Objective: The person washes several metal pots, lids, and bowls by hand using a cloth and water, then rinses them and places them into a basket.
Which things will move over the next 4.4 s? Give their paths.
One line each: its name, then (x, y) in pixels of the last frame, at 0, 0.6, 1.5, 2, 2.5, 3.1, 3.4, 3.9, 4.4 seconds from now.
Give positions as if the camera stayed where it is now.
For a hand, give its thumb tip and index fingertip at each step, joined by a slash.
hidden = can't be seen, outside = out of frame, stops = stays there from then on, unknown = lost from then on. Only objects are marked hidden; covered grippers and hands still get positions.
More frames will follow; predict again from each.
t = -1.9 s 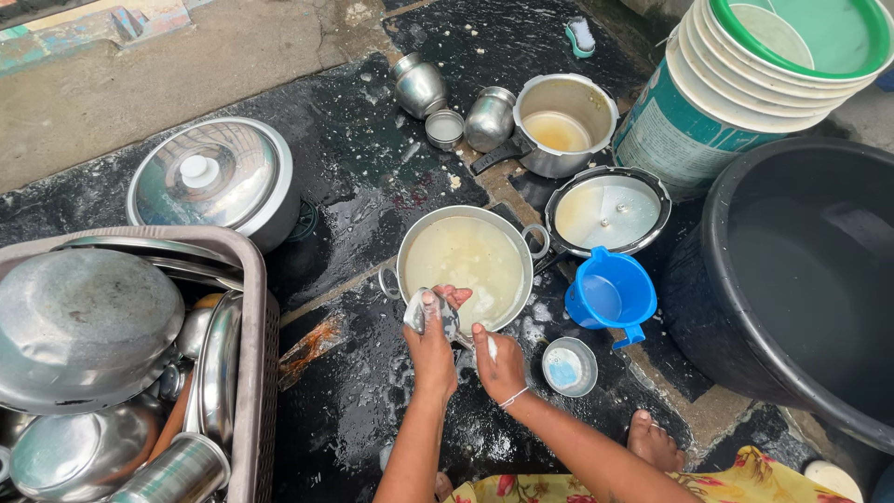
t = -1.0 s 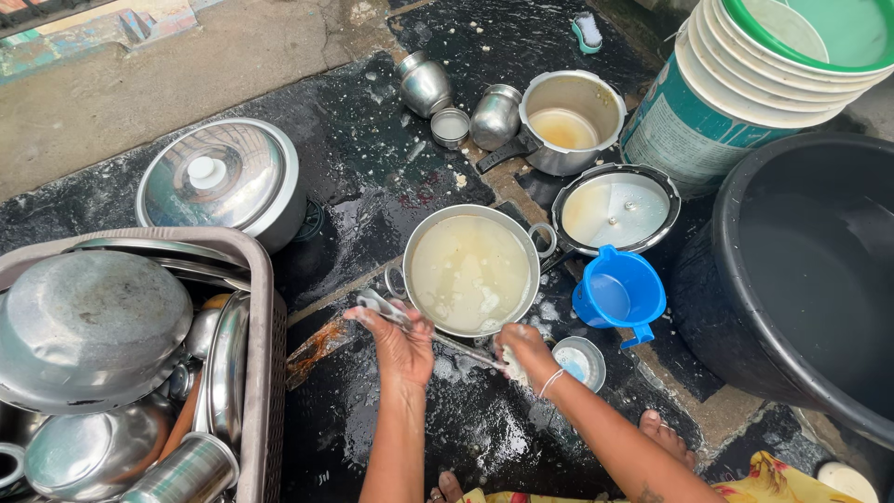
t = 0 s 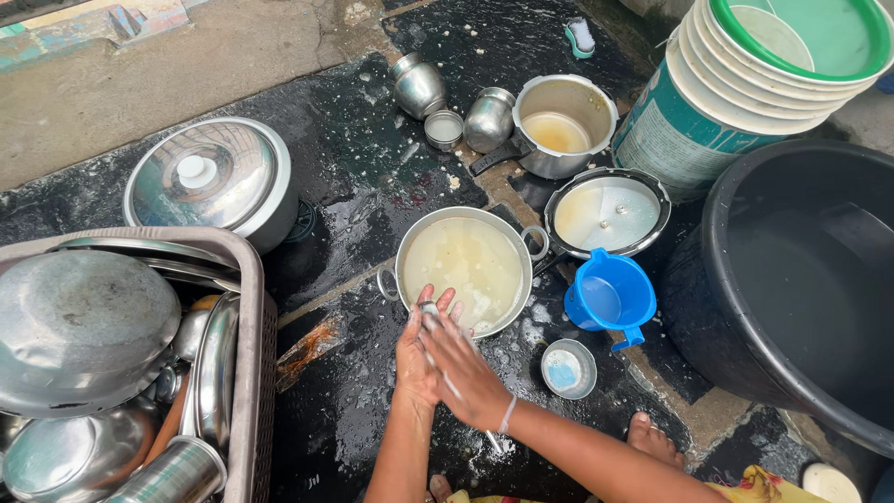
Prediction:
steel spatula: (455, 384) (457, 376) (440, 344) (491, 342) (506, 315) (479, 299) (486, 304) (499, 319) (537, 290)
blue plastic mug: (610, 296) (610, 296) (610, 296) (610, 296) (610, 296) (610, 296) (610, 292) (678, 372) (684, 359)
left hand: (414, 305)/(431, 287) (419, 299)/(433, 288) (376, 299)/(399, 289) (415, 301)/(436, 285) (441, 296)/(471, 280) (467, 283)/(477, 275) (470, 283)/(469, 273) (508, 306)/(507, 299) (540, 282)/(546, 278)
right hand: (429, 369)/(426, 321) (448, 372)/(440, 330) (489, 265)/(483, 273) (419, 332)/(430, 291) (460, 309)/(461, 277) (491, 287)/(493, 277) (594, 330)/(601, 312) (693, 382)/(670, 361) (707, 384)/(699, 365)

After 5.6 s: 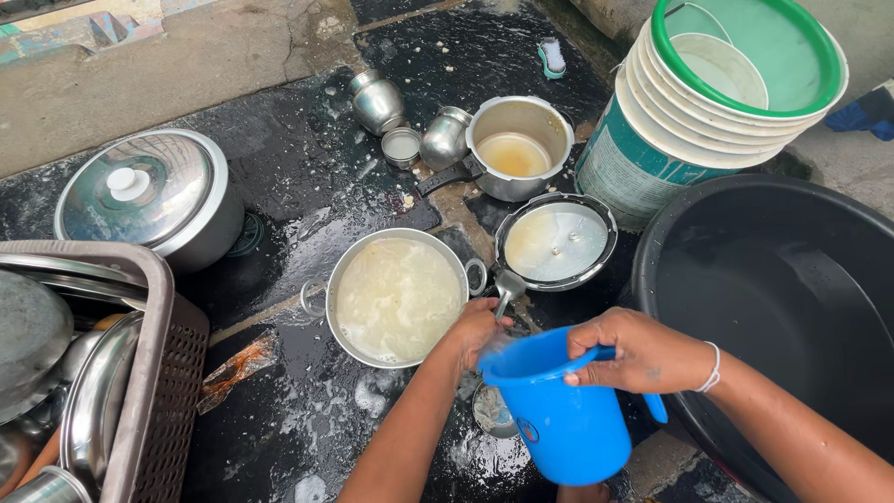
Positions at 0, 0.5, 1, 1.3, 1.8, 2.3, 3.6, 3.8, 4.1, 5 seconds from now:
steel spatula: (500, 310) (476, 300) (515, 305) (542, 298) (541, 293) (534, 296) (472, 291) (390, 290) (124, 334) hidden
blue plastic mug: (559, 402) (571, 351) (563, 357) (563, 357) (563, 357) (563, 357) (563, 357) (563, 357) (563, 357) hidden
left hand: (504, 321)/(508, 312) (472, 313)/(484, 310) (509, 319)/(521, 316) (540, 300)/(551, 303) (532, 301)/(542, 307) (529, 304)/(531, 310) (458, 314)/(459, 305) (373, 315)/(375, 308) (95, 389)/(103, 361) outside
right hand: (569, 385)/(587, 377) (582, 380)/(564, 361) (739, 289)/(725, 301) (671, 258)/(643, 286) (746, 293)/(725, 298) (762, 296)/(754, 294) (606, 285)/(600, 272) (591, 311)/(593, 292) (583, 308)/(593, 294) (359, 420)/(370, 403)

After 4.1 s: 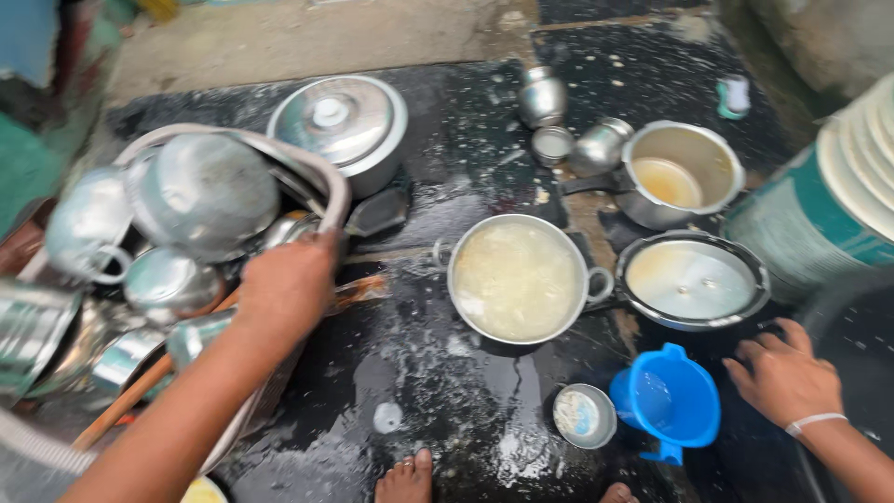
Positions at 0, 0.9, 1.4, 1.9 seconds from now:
left hand: (318, 262)/(326, 244) outside outside outside
right hand: (729, 368)/(744, 358) (469, 379)/(481, 369) (375, 410)/(386, 399) outside/(228, 499)

